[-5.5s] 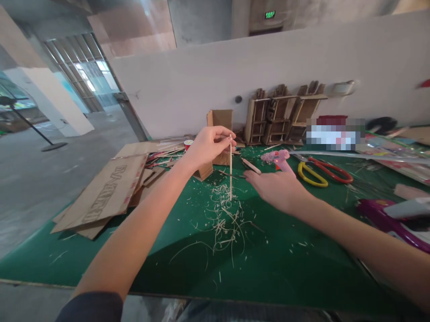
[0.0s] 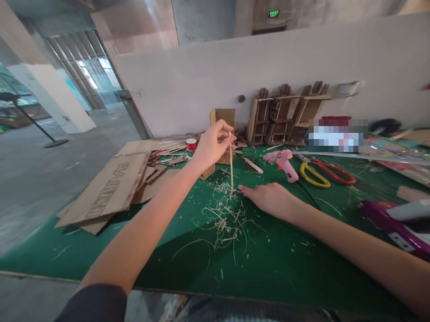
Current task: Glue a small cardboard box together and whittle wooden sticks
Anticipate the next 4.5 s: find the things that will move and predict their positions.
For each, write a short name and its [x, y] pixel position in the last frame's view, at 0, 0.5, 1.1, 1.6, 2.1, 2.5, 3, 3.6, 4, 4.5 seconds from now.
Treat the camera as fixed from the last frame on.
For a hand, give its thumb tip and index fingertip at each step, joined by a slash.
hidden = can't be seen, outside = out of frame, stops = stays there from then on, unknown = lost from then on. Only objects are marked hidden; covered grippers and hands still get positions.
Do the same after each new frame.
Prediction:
small craft knife: [240, 192] [244, 167] [242, 189] [239, 164] [239, 182] [241, 164] [237, 177] [240, 172] [238, 175] [236, 188]
right hand: [249, 195]/[240, 186] [256, 170]/[244, 160] [254, 193]/[242, 185] [249, 167]/[242, 160] [250, 184]/[240, 178] [253, 169]/[244, 158] [255, 184]/[238, 171] [256, 177]/[243, 164] [255, 182]/[240, 170] [250, 191]/[237, 181]

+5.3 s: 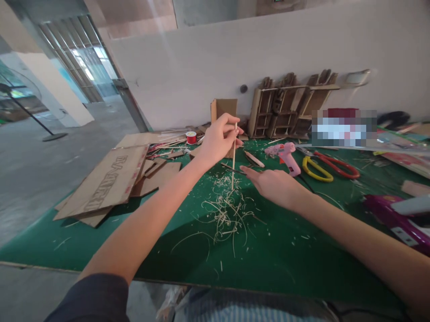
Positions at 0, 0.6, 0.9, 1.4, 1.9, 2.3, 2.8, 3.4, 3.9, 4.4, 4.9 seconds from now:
small craft knife: [239, 173] [238, 181] [238, 180] [240, 185] [241, 187] [240, 184] [239, 173] [237, 171] [237, 174] [237, 181] [236, 178]
right hand: [257, 184]/[242, 169] [251, 186]/[241, 173] [250, 184]/[240, 170] [253, 189]/[241, 178] [256, 189]/[242, 178] [253, 186]/[241, 176] [250, 178]/[240, 167] [250, 176]/[240, 163] [246, 179]/[238, 169] [250, 187]/[237, 177] [247, 183]/[238, 174]

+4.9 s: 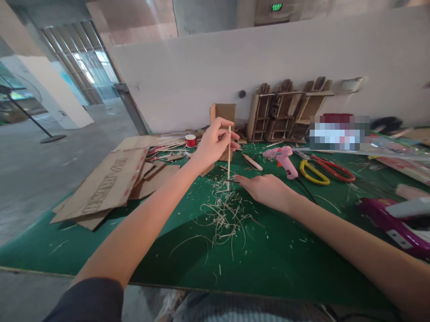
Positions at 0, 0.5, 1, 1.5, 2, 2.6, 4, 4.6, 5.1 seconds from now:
thin wooden stick: [229, 158] [229, 158] [229, 158] [228, 159] [228, 158] [229, 157] [216, 144] [230, 157] [234, 156]
small craft knife: [234, 181] [234, 182] [235, 182] [236, 176] [236, 185] [237, 180] [259, 160] [250, 175] [249, 177]
left hand: [230, 133]/[233, 128] [230, 133]/[233, 128] [229, 133]/[233, 126] [230, 134]/[233, 128] [231, 135]/[234, 128] [231, 134]/[227, 118] [212, 144]/[219, 149] [227, 159]/[232, 165] [231, 160]/[234, 165]
right hand: [245, 186]/[236, 176] [246, 186]/[236, 176] [245, 187]/[237, 176] [248, 183]/[239, 172] [246, 188]/[238, 180] [245, 183]/[236, 173] [266, 162]/[260, 149] [248, 176]/[247, 166] [249, 178]/[249, 171]

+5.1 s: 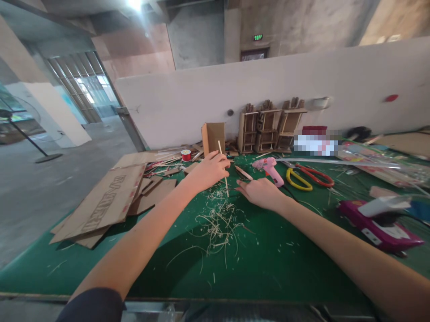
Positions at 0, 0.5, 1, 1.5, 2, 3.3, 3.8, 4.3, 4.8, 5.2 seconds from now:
thin wooden stick: [224, 169] [227, 169] [221, 165] [212, 158] [213, 151] [210, 168] [212, 166] stops
small craft knife: [239, 188] [240, 187] [235, 193] [245, 173] [243, 181] [243, 184] [243, 182] [240, 181] [234, 192] [234, 193]
left hand: [221, 173]/[224, 178] [227, 175]/[227, 178] [224, 171]/[226, 173] [209, 158]/[213, 156] [215, 146]/[215, 145] [213, 141]/[215, 140] [209, 137]/[214, 137] [217, 142]/[223, 140] [218, 144]/[222, 141] [219, 147]/[222, 142]
right hand: [239, 189]/[239, 182] [240, 189]/[240, 184] [240, 191]/[238, 187] [246, 176]/[244, 165] [245, 185]/[238, 169] [248, 190]/[237, 175] [244, 185]/[236, 168] [240, 182]/[232, 171] [238, 192]/[229, 177] [239, 193]/[229, 181]

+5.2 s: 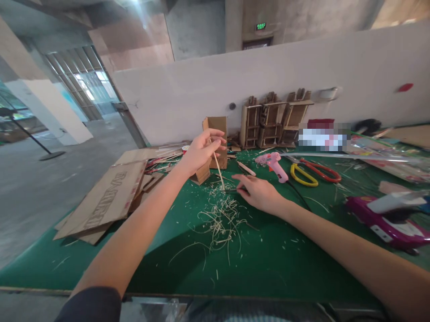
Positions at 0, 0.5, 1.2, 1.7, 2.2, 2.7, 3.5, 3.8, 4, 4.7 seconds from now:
thin wooden stick: [217, 164] [219, 165] [224, 168] [224, 169] [225, 170] [225, 170] [220, 173] [220, 176] [219, 181] [219, 182]
small craft knife: [236, 189] [247, 171] [238, 171] [237, 172] [239, 172] [241, 172] [245, 176] [247, 182] [247, 183] [237, 183]
left hand: [221, 141]/[225, 136] [223, 148]/[229, 139] [227, 148]/[238, 143] [227, 148]/[238, 144] [228, 150]/[240, 145] [227, 151]/[240, 145] [217, 150]/[232, 142] [217, 153]/[232, 145] [218, 155]/[233, 148] [220, 157]/[234, 152]
right hand: [242, 189]/[232, 177] [247, 175]/[242, 163] [243, 178]/[239, 168] [243, 178]/[238, 167] [244, 178]/[239, 167] [244, 177]/[239, 167] [245, 179]/[239, 168] [244, 183]/[236, 176] [243, 184]/[235, 178] [240, 186]/[231, 180]

